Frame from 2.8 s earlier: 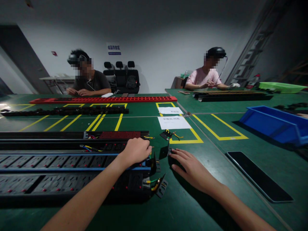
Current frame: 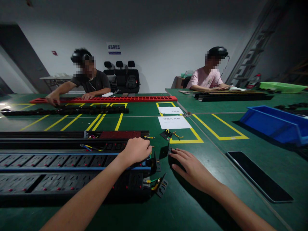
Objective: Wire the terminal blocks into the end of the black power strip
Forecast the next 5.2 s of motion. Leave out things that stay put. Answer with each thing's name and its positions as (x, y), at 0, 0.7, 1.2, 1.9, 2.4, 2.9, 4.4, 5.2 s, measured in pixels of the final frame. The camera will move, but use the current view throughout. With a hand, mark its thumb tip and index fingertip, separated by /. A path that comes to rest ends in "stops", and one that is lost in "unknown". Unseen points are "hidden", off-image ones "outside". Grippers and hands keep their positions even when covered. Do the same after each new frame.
black end plate with terminal block: (166, 151) (166, 151) (162, 151) (153, 149) stops
right hand: (174, 165)/(168, 156) (173, 165)/(168, 156) (174, 162)/(164, 157) (163, 155)/(151, 156) (160, 155)/(152, 154) (163, 157)/(153, 153) (176, 139)/(172, 132) (176, 140)/(172, 133)

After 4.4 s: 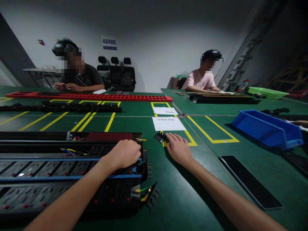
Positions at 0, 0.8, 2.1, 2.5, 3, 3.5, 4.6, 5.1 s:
right hand: (170, 143)/(166, 134) (170, 143)/(166, 136) (171, 142)/(168, 136) (173, 143)/(168, 134) (171, 143)/(169, 142) (169, 143)/(167, 143) (165, 145)/(162, 146) (167, 142)/(164, 143)

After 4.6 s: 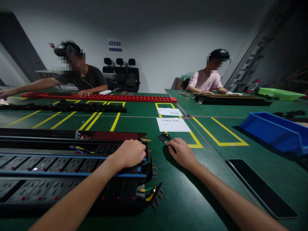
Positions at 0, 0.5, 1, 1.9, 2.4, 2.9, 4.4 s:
black terminal block with yellow wires: (165, 137) (164, 138) (164, 139) (161, 138) (156, 141) (157, 139) hidden
right hand: (170, 146)/(166, 146) (172, 143)/(168, 143) (171, 146)/(168, 146) (154, 147)/(152, 143) (153, 142)/(151, 137) (153, 139)/(154, 137) (163, 132)/(163, 130)

